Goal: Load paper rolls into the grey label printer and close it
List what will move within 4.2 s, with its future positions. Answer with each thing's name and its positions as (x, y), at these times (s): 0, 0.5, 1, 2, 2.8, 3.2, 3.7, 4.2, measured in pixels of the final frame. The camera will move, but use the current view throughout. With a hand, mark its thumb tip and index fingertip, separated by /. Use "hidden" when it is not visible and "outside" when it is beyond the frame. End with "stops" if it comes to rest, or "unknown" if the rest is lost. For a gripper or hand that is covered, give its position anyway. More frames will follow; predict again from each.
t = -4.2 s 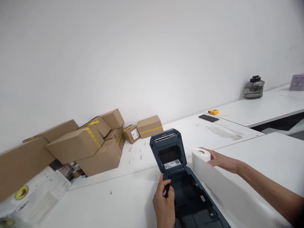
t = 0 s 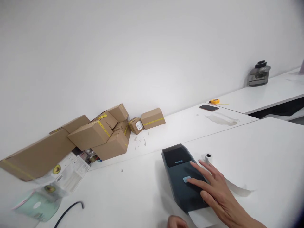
grey label printer: (185, 177) (186, 178) (187, 177) (179, 164) (178, 167) (177, 165) (177, 161) (179, 160)
large white paper roll: (180, 167) (180, 167) (180, 167) (180, 167) (180, 167) (186, 158) (189, 136) (190, 141)
right hand: (201, 193)/(190, 183) (206, 192)/(195, 173) (215, 184)/(201, 168) (172, 121)/(172, 115) (183, 180)/(171, 164) (198, 163)/(177, 153) (191, 139)/(185, 129) (195, 142)/(190, 134)

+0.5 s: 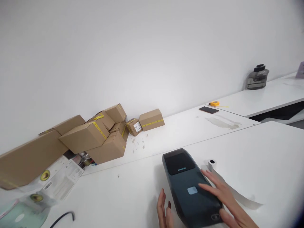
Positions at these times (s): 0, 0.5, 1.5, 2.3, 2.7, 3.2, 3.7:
grey label printer: (190, 187) (190, 185) (181, 171) (180, 173) (179, 171) (178, 166) (180, 166)
large white paper roll: (182, 173) (182, 173) (182, 173) (181, 174) (190, 165) (192, 140) (191, 144)
left hand: (160, 200)/(160, 189) (175, 208)/(172, 189) (168, 166)/(164, 161) (166, 166)/(160, 161) (166, 165)/(159, 161) stops
right hand: (213, 204)/(200, 182) (222, 195)/(205, 175) (175, 123)/(174, 116) (186, 188)/(171, 169) (205, 172)/(180, 159) (194, 143)/(187, 132) (197, 146)/(191, 137)

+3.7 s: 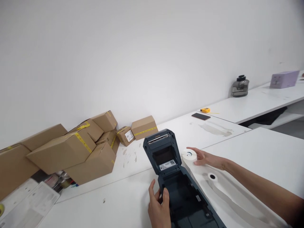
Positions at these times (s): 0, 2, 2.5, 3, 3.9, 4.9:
grey label printer: (179, 187) (183, 207) (184, 206) (194, 225) (193, 225) (192, 222)
small white paper roll: (212, 179) (184, 202) (189, 218) outside hidden hidden
left hand: (164, 186)/(155, 181) (183, 225)/(173, 197) unknown

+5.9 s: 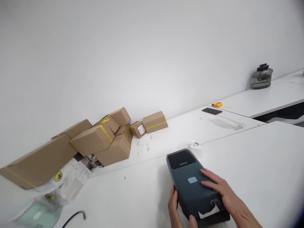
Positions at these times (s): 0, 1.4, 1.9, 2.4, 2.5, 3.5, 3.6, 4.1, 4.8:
grey label printer: (193, 184) (185, 175) (182, 169) (186, 169) (186, 170) (188, 174) (188, 174) (187, 172) (185, 177)
small white paper roll: hidden (189, 180) (191, 177) (213, 161) (213, 162) stops
large white paper roll: (195, 148) (195, 148) (195, 148) (195, 148) (195, 148) (195, 148) (195, 148) (195, 149) (186, 173)
left hand: (186, 212)/(174, 191) (177, 169)/(168, 161) (177, 169)/(169, 161) (178, 168)/(170, 161) (178, 167)/(170, 161) (181, 176)/(171, 160) (180, 176)/(169, 160) (177, 179)/(168, 159) (178, 178)/(175, 164)
right hand: (218, 196)/(202, 182) (186, 170)/(185, 174) (193, 183)/(189, 178) (215, 159)/(208, 157) (214, 162)/(208, 160) (223, 153)/(215, 151) (223, 153)/(215, 151) (198, 153)/(195, 140) (198, 187)/(177, 173)

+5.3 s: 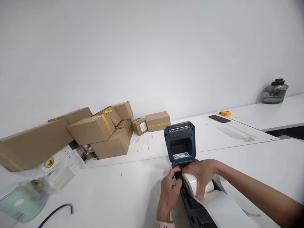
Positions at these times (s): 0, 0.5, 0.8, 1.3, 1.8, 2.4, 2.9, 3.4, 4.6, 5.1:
grey label printer: (192, 182) (192, 182) (194, 181) (203, 188) (209, 199) (209, 201) (209, 197) (209, 195) (212, 199) (211, 198)
left hand: (179, 181)/(182, 170) (184, 180)/(182, 169) (184, 182)/(182, 169) (168, 169)/(166, 167) (184, 196)/(175, 183) (210, 219)/(187, 198) (210, 216)/(187, 196) (207, 214)/(184, 196) unknown
right hand: (204, 202)/(184, 181) (193, 200)/(177, 171) (193, 172)/(187, 166) (195, 125)/(186, 128) (240, 219)/(222, 202) outside/(224, 211) outside/(224, 210) outside/(226, 210) (252, 222)/(224, 205) (252, 220)/(222, 203)

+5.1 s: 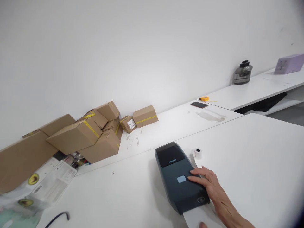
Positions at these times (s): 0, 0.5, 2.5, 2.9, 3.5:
grey label printer: (181, 177) (181, 178) (180, 177) (177, 171) (173, 163)
right hand: (207, 187)/(189, 179) (208, 184)/(190, 180) (203, 190)/(195, 170) (194, 171)/(186, 152) (161, 117)/(161, 107)

